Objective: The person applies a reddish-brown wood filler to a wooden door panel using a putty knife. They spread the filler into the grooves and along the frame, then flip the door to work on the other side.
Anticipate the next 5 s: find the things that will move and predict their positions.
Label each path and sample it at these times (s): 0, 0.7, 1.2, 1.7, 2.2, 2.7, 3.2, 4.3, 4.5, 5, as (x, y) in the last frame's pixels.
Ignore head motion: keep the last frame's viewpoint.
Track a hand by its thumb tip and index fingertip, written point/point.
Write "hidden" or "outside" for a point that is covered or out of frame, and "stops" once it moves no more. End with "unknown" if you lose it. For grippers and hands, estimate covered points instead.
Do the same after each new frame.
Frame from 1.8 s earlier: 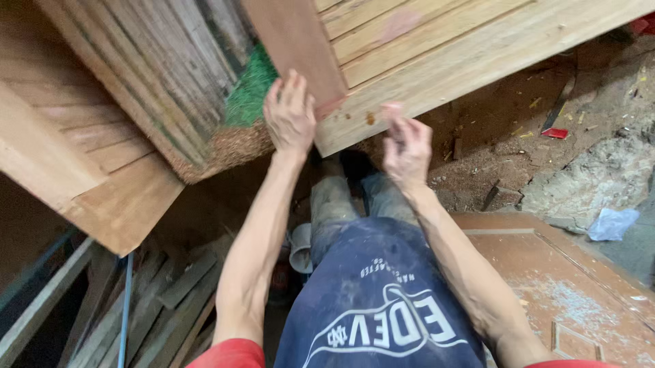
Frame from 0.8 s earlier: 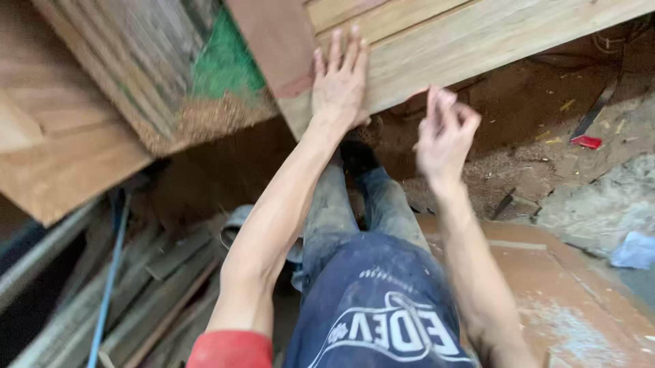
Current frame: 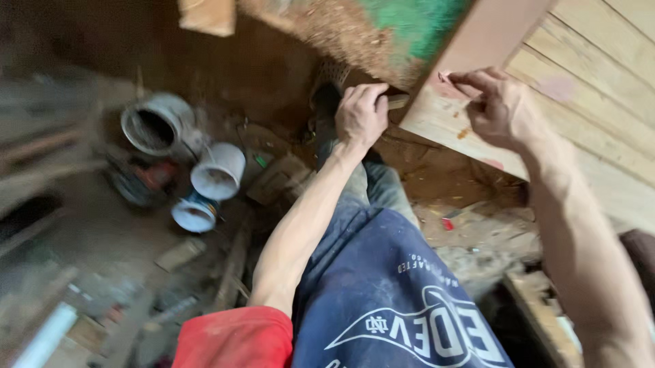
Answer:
putty knife with dark handle: (461, 86) (496, 14) (451, 7) (499, 60) (553, 121) outside outside outside outside outside
left hand: (384, 98)/(383, 87) (368, 115)/(366, 107) (367, 116)/(365, 108) (366, 113)/(365, 104) (442, 74)/(448, 63) outside outside outside outside outside
right hand: (477, 101)/(451, 72) (469, 46)/(457, 49) (454, 55)/(463, 58) (505, 8)/(486, 12) (552, 120)/(552, 83) outside outside outside outside outside

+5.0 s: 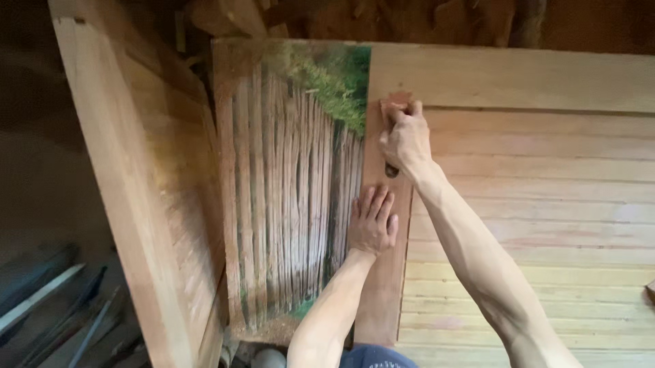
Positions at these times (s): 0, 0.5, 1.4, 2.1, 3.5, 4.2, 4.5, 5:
putty knife with dark handle: (392, 128) (388, 114) (454, 193) outside outside outside outside outside
left hand: (394, 219)/(389, 196) (392, 217)/(387, 194) (386, 219)/(383, 196) (382, 280)/(390, 264) (411, 296)/(417, 281) (407, 296)/(422, 283) (402, 293)/(418, 278) (422, 302)/(442, 283)
right hand: (386, 123)/(385, 114) (397, 123)/(383, 110) (449, 196)/(446, 180) outside outside outside outside outside

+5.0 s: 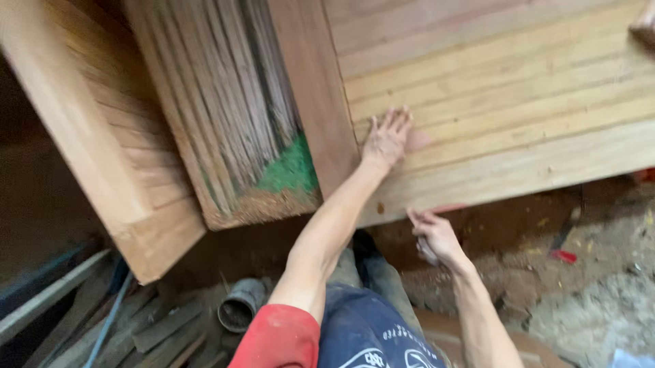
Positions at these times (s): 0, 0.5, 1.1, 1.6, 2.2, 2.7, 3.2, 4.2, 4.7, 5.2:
putty knife with dark handle: (424, 239) (421, 204) (573, 163) outside (645, 64) (540, 13) outside outside outside outside
left hand: (397, 143)/(409, 113) (360, 152)/(364, 134) (469, 125)/(461, 99) (550, 92)/(543, 59) (538, 78)/(527, 54) (439, 31)/(411, 5) (437, 35)/(408, 11) (437, 29)/(408, 8) (437, 26)/(408, 6) (432, 24)/(405, 5)
right hand: (414, 223)/(412, 223) (423, 197)/(412, 174) (580, 155)/(559, 142) outside (653, 50)/(641, 38) outside outside outside outside outside

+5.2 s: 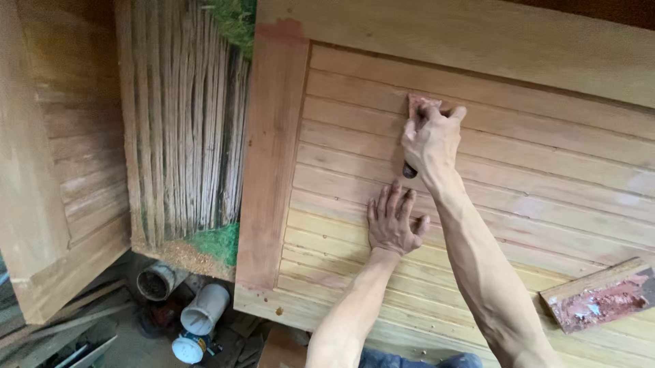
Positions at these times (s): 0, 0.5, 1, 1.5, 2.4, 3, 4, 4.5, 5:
putty knife with dark handle: (418, 125) (424, 128) (398, 117) (386, 125) (482, 279) (578, 340) outside outside outside
left hand: (425, 216)/(412, 190) (425, 217)/(411, 190) (417, 218)/(411, 196) (426, 220)/(414, 194) (417, 222)/(404, 196) (472, 223)/(468, 212) (575, 226)/(568, 211) stops
right hand: (413, 122)/(421, 107) (422, 123)/(430, 116) (393, 112)/(408, 102) (387, 133)/(394, 111) (484, 274)/(474, 250) (599, 338)/(593, 315) outside outside outside

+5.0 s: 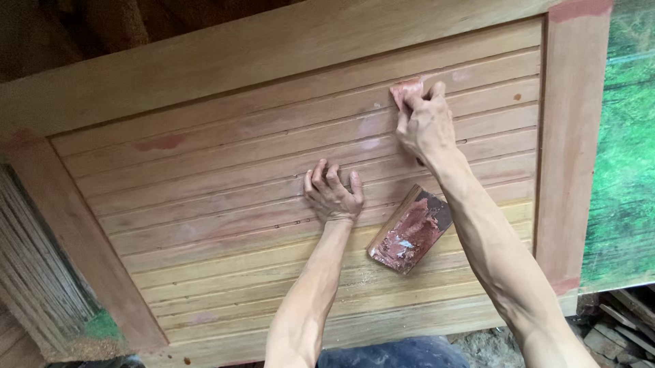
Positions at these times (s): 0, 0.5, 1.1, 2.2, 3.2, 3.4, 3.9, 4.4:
putty knife with dark handle: (408, 105) (428, 111) (464, 100) (430, 104) (532, 86) (509, 101) (378, 123) (344, 144)
right hand: (404, 112)/(405, 100) (421, 112)/(418, 100) (457, 83)/(453, 92) (421, 98)/(426, 88) (524, 73)/(526, 71) (495, 81)/(501, 82) (379, 130)/(381, 100) (346, 117)/(346, 125)

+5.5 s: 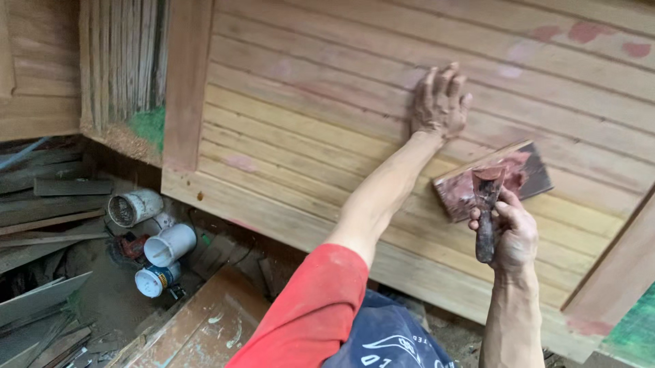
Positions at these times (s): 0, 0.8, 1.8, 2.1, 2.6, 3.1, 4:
putty knife with dark handle: (486, 211) (341, 208) (261, 59) (262, 53) (308, 89) (296, 135) (270, 130)
left hand: (468, 98)/(461, 77) (274, 143)/(264, 128) (253, 124)/(239, 108) (252, 124)/(239, 108) (254, 127)/(241, 112) (259, 122)/(254, 122) (248, 114)/(243, 114)
right hand: (502, 206)/(489, 183) (342, 191)/(342, 187) (266, 69)/(252, 79) (271, 64)/(251, 71) (304, 96)/(304, 88) (293, 141)/(296, 122) (267, 118)/(272, 115)

